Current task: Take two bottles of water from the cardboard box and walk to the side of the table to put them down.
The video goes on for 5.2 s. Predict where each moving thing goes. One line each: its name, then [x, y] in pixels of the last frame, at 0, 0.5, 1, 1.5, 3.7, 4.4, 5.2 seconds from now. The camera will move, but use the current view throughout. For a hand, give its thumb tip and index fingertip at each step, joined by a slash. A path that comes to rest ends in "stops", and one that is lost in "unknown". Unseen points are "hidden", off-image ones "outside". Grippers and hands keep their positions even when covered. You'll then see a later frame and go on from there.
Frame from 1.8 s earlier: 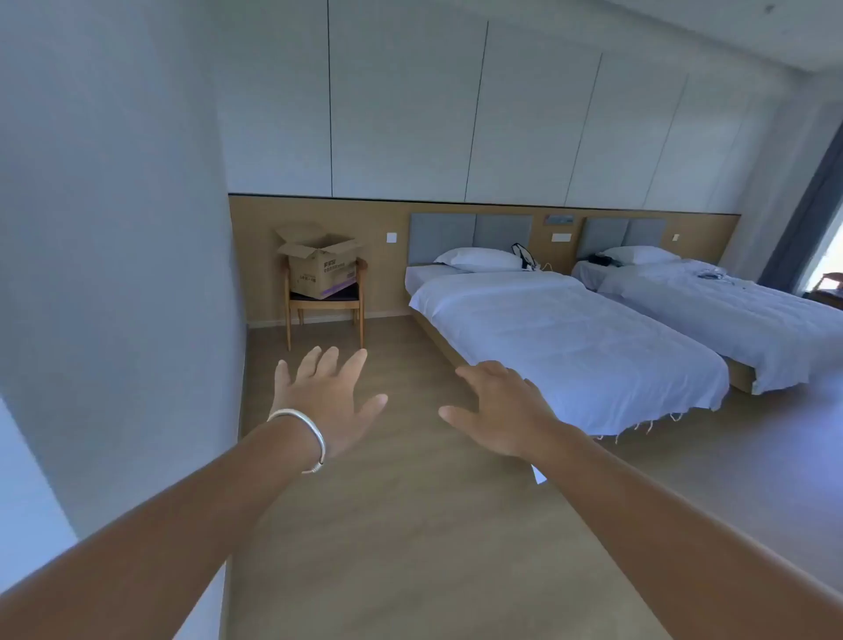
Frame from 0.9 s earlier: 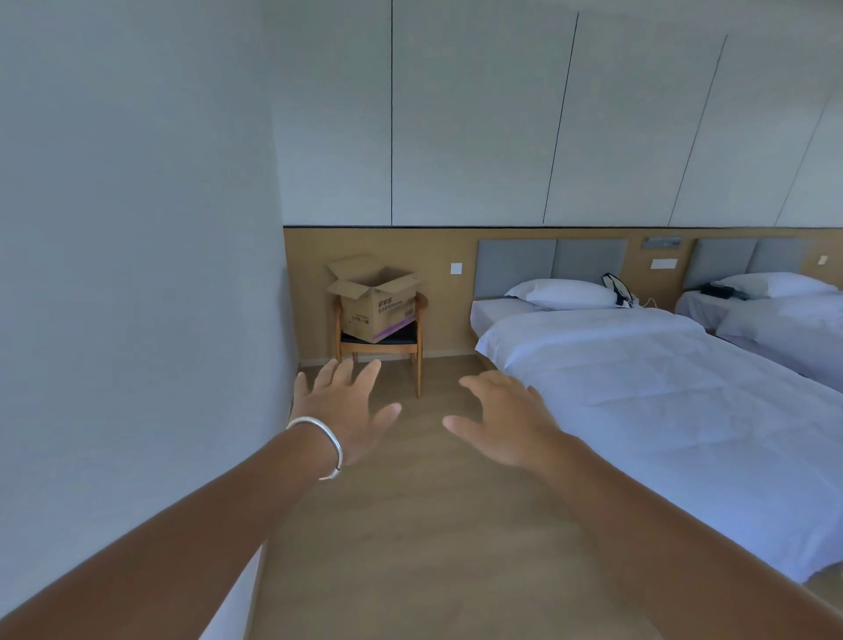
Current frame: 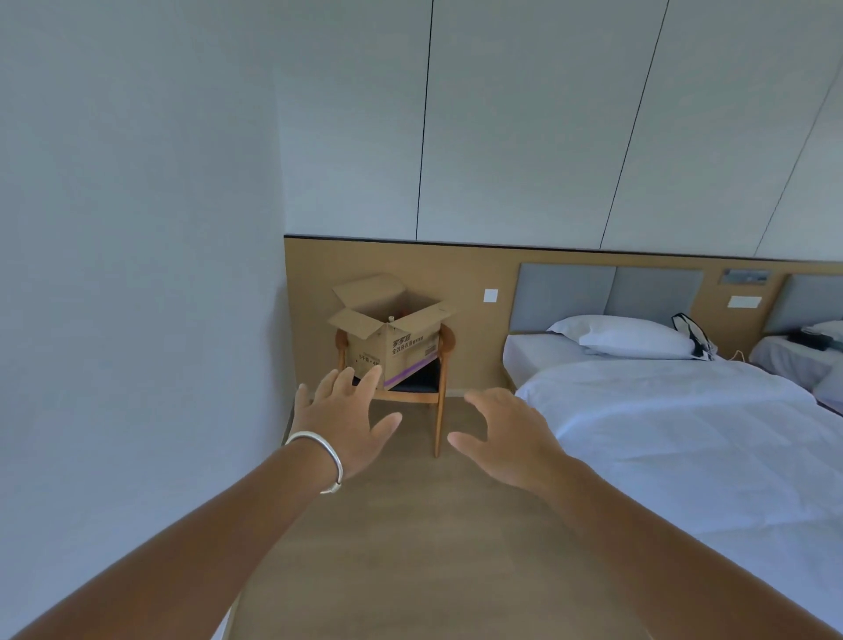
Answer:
white-capped Wahaha water bottle: hidden hidden hidden hidden hidden [380, 312] [390, 253]
red-capped Nongfu Spring water bottle: hidden hidden hidden hidden [388, 346] [389, 303] [402, 254]
left hand: [396, 406]/[376, 358] [379, 337]/[366, 310] [394, 291]/[383, 274] [384, 282]/[377, 271] [378, 349]/[376, 355] [379, 307]/[374, 310] [395, 234]/[396, 240]
right hand: [451, 429]/[465, 389] [407, 345]/[418, 327] [412, 293]/[418, 284] [404, 283]/[409, 277] [387, 342]/[384, 346] [390, 305]/[389, 301] [400, 239]/[398, 246]

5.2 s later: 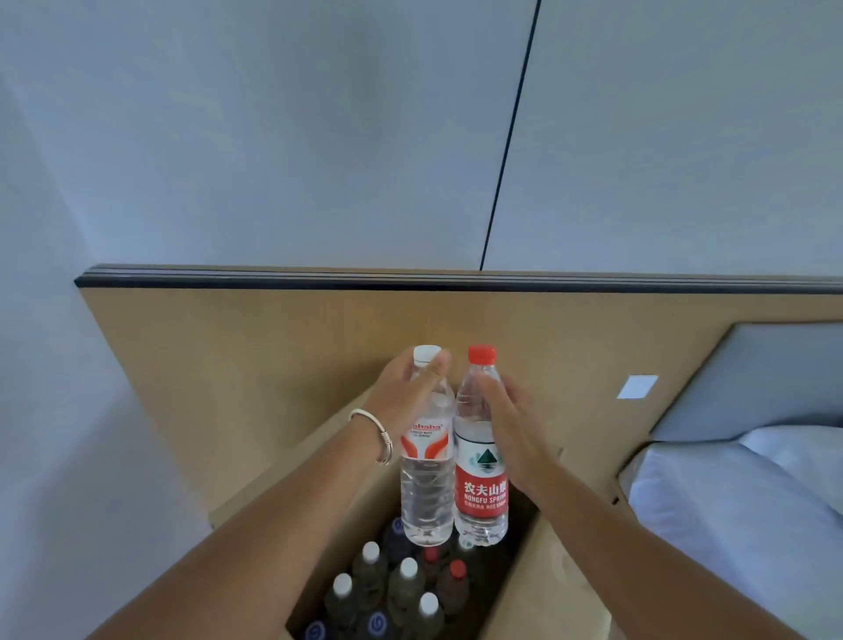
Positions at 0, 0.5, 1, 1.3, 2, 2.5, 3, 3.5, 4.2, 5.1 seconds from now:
white-capped Wahaha water bottle: [427, 451] [642, 540] outside hidden hidden hidden hidden hidden hidden hidden
red-capped Nongfu Spring water bottle: [481, 451] [732, 586] hidden hidden hidden hidden hidden hidden hidden hidden
left hand: [449, 353]/[451, 367] [774, 456]/[724, 465] unknown
right hand: [471, 374]/[461, 395] [766, 466]/[723, 484] unknown

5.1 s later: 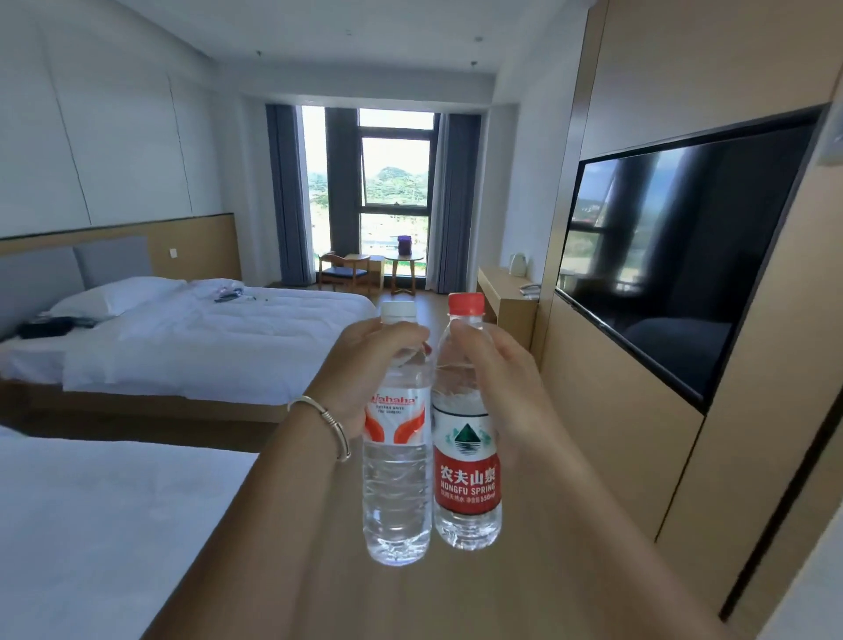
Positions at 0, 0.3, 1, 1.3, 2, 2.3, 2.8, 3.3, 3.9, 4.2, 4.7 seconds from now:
white-capped Wahaha water bottle: [396, 438] [441, 367] [423, 288] [423, 282] [434, 260] [423, 250] [417, 243] [434, 234] [428, 234] [419, 230] [418, 229]
red-capped Nongfu Spring water bottle: [466, 428] [493, 350] [447, 287] [443, 280] [448, 260] [435, 249] [428, 239] [443, 235] [437, 233] [427, 229] [425, 226]
left hand: [427, 328]/[427, 338] [455, 291]/[455, 298] [434, 252]/[434, 255] [432, 254]/[433, 256] [439, 242]/[439, 245] [428, 234]/[428, 238] [422, 229]/[422, 231] [438, 223]/[439, 223] [433, 223]/[433, 225] [424, 220]/[424, 221] [423, 219]/[423, 223]
right hand: [451, 320]/[436, 338] [478, 279]/[467, 293] [445, 249]/[441, 256] [441, 252]/[437, 256] [445, 242]/[443, 244] [432, 234]/[431, 237] [426, 225]/[425, 230] [442, 222]/[441, 224] [436, 222]/[435, 224] [427, 219]/[426, 221] [423, 219]/[424, 220]

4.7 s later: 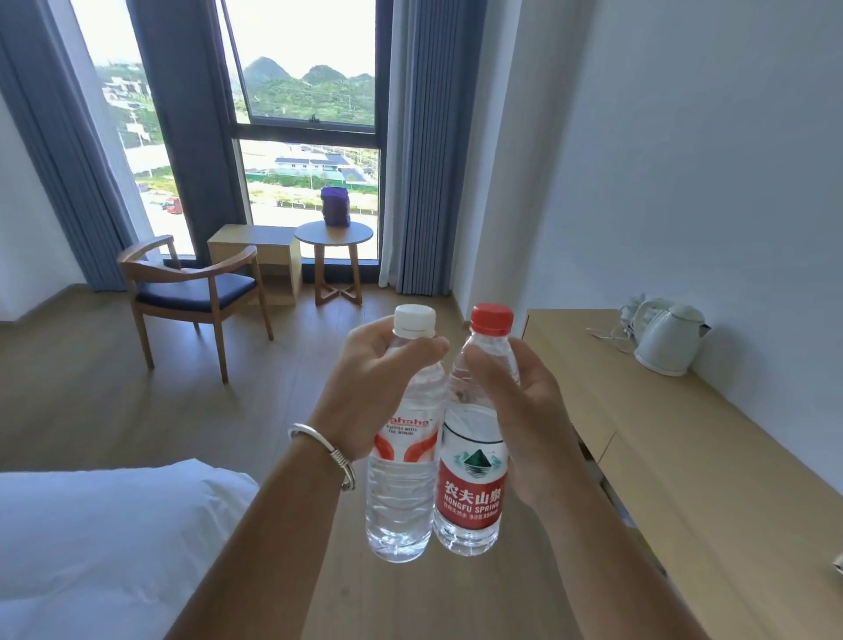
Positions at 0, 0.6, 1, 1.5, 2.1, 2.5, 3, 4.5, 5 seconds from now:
white-capped Wahaha water bottle: [404, 441] [498, 263] [539, 238] [571, 226] [686, 282] [730, 326] [737, 335] [724, 301] hidden
red-capped Nongfu Spring water bottle: [476, 438] [533, 316] [587, 316] [638, 337] [732, 398] [741, 424] [739, 435] [740, 421] [740, 421]
left hand: [449, 343]/[437, 350] [529, 215]/[522, 225] [570, 218]/[568, 220] [611, 227]/[613, 232] [717, 298]/[714, 298] [750, 338]/[750, 333] [752, 347]/[751, 341] [772, 363]/[815, 360] [785, 463]/outside
right hand: [455, 344]/[459, 349] [531, 222]/[536, 222] [568, 213]/[577, 217] [609, 234]/[609, 236] [719, 297]/[724, 297] [749, 335]/[759, 337] [749, 353]/[760, 349] [767, 371]/[804, 389] [776, 463]/[833, 512]

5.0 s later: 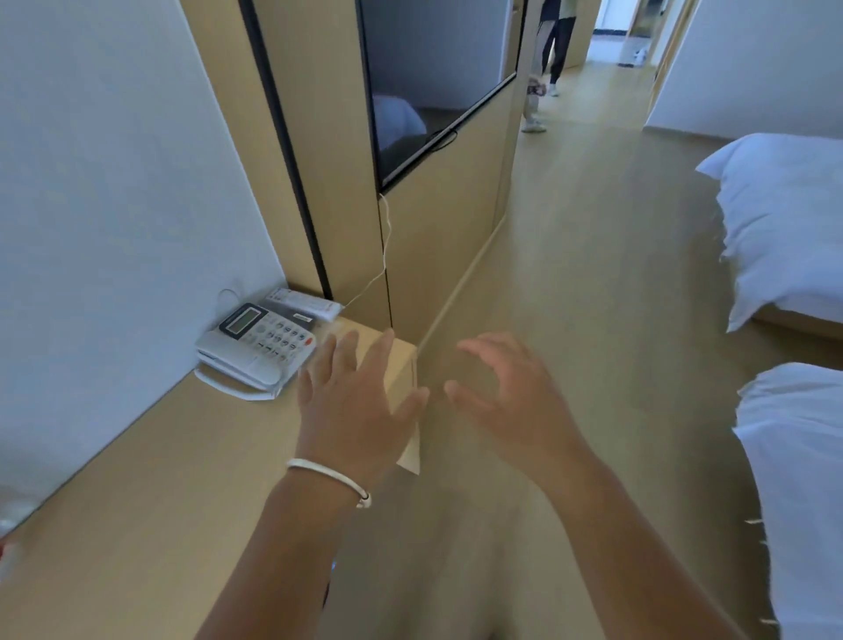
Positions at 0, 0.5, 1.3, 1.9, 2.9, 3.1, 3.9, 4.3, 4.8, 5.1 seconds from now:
left hand: [424, 378]/[387, 319] [740, 342]/[706, 275] outside outside outside outside outside outside outside outside
right hand: [445, 380]/[455, 340] [752, 346]/[760, 315] outside outside outside outside outside outside outside outside

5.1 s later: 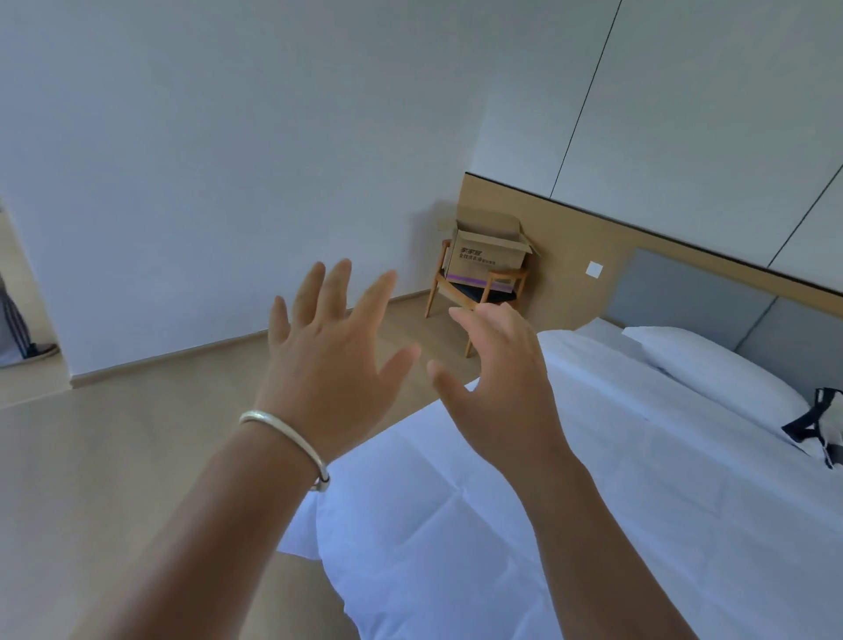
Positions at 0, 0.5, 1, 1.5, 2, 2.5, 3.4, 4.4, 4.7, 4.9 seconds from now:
left hand: [416, 333]/[387, 261] [311, 216]/[307, 188] [261, 162]/[270, 145] [272, 147]/[286, 136] [352, 145]/[361, 136] [393, 158]/[399, 146] [429, 163]/[432, 154] [472, 179]/[475, 173] [473, 194]/[476, 191] [471, 208]/[474, 206]
right hand: [435, 358]/[449, 311] [342, 239]/[362, 217] [288, 185]/[310, 168] [289, 166]/[310, 154] [365, 163]/[381, 152] [401, 167]/[414, 158] [433, 167]/[444, 162] [481, 186]/[489, 181] [479, 196]/[486, 194] [476, 208]/[481, 205]

